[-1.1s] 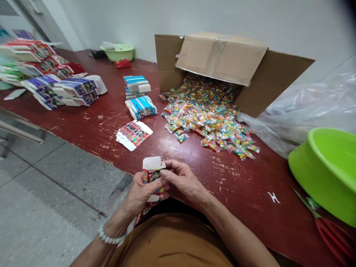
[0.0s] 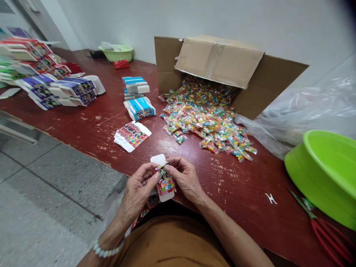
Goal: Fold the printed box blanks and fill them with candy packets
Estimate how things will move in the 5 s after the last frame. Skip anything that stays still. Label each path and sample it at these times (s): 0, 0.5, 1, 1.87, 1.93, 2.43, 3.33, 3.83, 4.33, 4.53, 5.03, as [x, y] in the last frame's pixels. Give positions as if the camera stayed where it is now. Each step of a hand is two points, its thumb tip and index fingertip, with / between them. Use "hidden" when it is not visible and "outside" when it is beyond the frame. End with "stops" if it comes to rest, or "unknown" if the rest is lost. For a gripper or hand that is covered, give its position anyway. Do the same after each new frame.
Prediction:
red printed candy box: [164, 180] [160, 186] [157, 184] [155, 219] [149, 221] [147, 198] [146, 198] [145, 199] [137, 207] hidden hidden
small clear candy packet: hidden hidden hidden [181, 139] [181, 140] [155, 173] hidden hidden hidden hidden hidden
left hand: [162, 173]/[159, 168] [161, 170]/[154, 161] [153, 165]/[169, 176] [152, 207]/[152, 199] [146, 218]/[149, 207] [149, 201]/[155, 187] [145, 168]/[160, 172] [142, 169]/[159, 168] [135, 179]/[135, 170] [134, 151]/[127, 141] [137, 150]/[133, 152]
right hand: [165, 167]/[167, 164] [162, 168]/[165, 167] [159, 166]/[160, 168] [180, 144]/[179, 140] [182, 143]/[180, 141] [157, 170]/[156, 167] [150, 182]/[147, 186] [146, 184]/[148, 189] [154, 184]/[153, 176] [158, 182]/[156, 178] [162, 169]/[163, 161]

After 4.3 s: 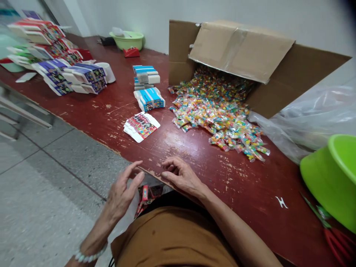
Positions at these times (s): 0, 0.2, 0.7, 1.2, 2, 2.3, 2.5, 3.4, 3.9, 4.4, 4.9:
red printed candy box: [144, 125] [143, 126] [147, 131] [162, 177] [165, 168] [167, 171] [166, 178] [165, 178] [166, 179] [146, 220] [162, 184]
small clear candy packet: hidden hidden hidden hidden hidden hidden hidden [188, 127] [188, 127] [187, 139] [170, 171]
left hand: [144, 168]/[143, 160] [143, 141]/[136, 131] [146, 140]/[142, 142] [170, 180]/[174, 178] [175, 171]/[168, 163] [169, 171]/[159, 155] [166, 166]/[165, 164] [165, 157]/[177, 166] [171, 163]/[169, 158] [145, 223]/[148, 215] [168, 192]/[169, 175]
right hand: [162, 175]/[161, 167] [165, 173]/[163, 169] [170, 161]/[171, 153] [168, 161]/[165, 159] [172, 160]/[171, 162] [173, 159]/[175, 153] [172, 160]/[173, 163] [168, 159]/[167, 161] [173, 149]/[171, 150] [188, 139]/[183, 139] [170, 163]/[169, 163]

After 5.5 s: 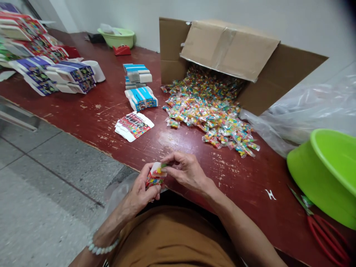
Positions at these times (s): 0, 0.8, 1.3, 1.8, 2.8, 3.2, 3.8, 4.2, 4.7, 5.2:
red printed candy box: [155, 179] [152, 189] [150, 188] [141, 196] hidden hidden hidden hidden hidden hidden
red printed candy box: [136, 125] [136, 125] [136, 125] [136, 125] [159, 149] [161, 183] [161, 167] [164, 169] [161, 179] [160, 178]
left hand: [163, 186]/[162, 171] [152, 160]/[164, 161] [146, 160]/[165, 160] [139, 177]/[142, 167] [155, 158]/[147, 144] [163, 185]/[171, 181] [172, 168]/[167, 166] [166, 169]/[156, 155] [161, 162]/[153, 157] [159, 156]/[167, 160]
right hand: [161, 171]/[158, 168] [157, 172]/[154, 177] [154, 172]/[153, 177] [159, 172]/[158, 169] [170, 153]/[170, 147] [164, 168]/[160, 165] [167, 159]/[168, 161] [169, 158]/[169, 154] [165, 162]/[166, 159] [161, 163]/[165, 164]

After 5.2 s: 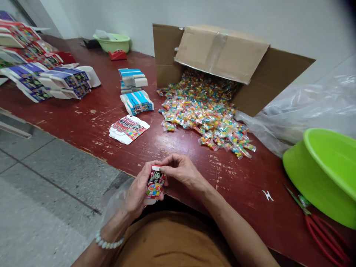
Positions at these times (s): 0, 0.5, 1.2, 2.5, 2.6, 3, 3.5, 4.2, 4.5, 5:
red printed candy box: [155, 184] [153, 184] hidden [146, 187] [146, 189] [145, 192] [142, 191] hidden hidden hidden
red printed candy box: [131, 128] [131, 128] [131, 128] [131, 128] [131, 128] [131, 128] [131, 128] [131, 130] [137, 134] [137, 138]
right hand: [156, 168]/[161, 169] [157, 175]/[158, 179] [175, 137]/[169, 131] [157, 172]/[156, 163] [153, 176]/[153, 165] [151, 177]/[152, 181] [149, 182]/[150, 182] [160, 174]/[158, 170] [160, 173]/[158, 171] [161, 168]/[161, 163]

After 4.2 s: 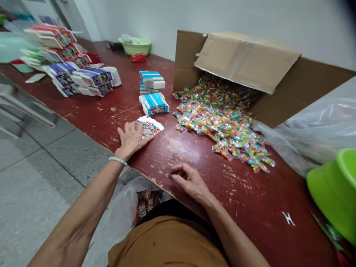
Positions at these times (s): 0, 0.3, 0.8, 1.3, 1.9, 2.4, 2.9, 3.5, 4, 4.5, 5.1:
red printed candy box: [147, 130] [152, 134] [152, 138] [169, 189] [168, 175] [173, 186] [168, 188] [169, 186] [184, 208] [159, 224] [180, 189]
small clear candy packet: hidden hidden hidden hidden hidden hidden hidden hidden [217, 146] [200, 155] [191, 172]
left hand: [152, 134]/[141, 122] [154, 143]/[148, 132] [157, 148]/[151, 143] [178, 195]/[181, 194] [181, 180]/[175, 176] [174, 174]/[170, 171] [171, 167]/[174, 175] [173, 170]/[177, 168] [189, 196]/[183, 187] [159, 227]/[160, 216] [189, 193]/[186, 176]
right hand: [173, 177]/[170, 173] [172, 176]/[170, 174] [174, 171]/[174, 166] [176, 169]/[174, 159] [175, 167]/[175, 169] [177, 167]/[178, 170] [176, 169]/[174, 171] [176, 170]/[176, 172] [211, 150]/[212, 141] [200, 153]/[198, 153] [194, 168]/[193, 170]

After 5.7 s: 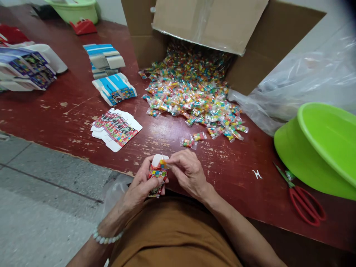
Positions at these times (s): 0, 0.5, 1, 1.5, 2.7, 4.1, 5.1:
red printed candy box: [157, 177] [155, 179] [149, 186] [146, 189] [142, 191] hidden hidden
red printed candy box: [120, 128] [120, 128] [120, 128] [120, 128] [120, 128] [149, 176] [156, 166]
left hand: [166, 178]/[162, 161] [151, 159]/[167, 162] [150, 160]/[157, 156] [143, 155]/[160, 158] [147, 162]/[157, 160] [147, 173]/[142, 169] [162, 174]/[148, 156]
right hand: [168, 162]/[165, 164] [165, 171]/[161, 174] [157, 172]/[158, 174] [153, 175]/[147, 175] [143, 176]/[142, 182] [154, 155]/[156, 148] [160, 159]/[161, 162]

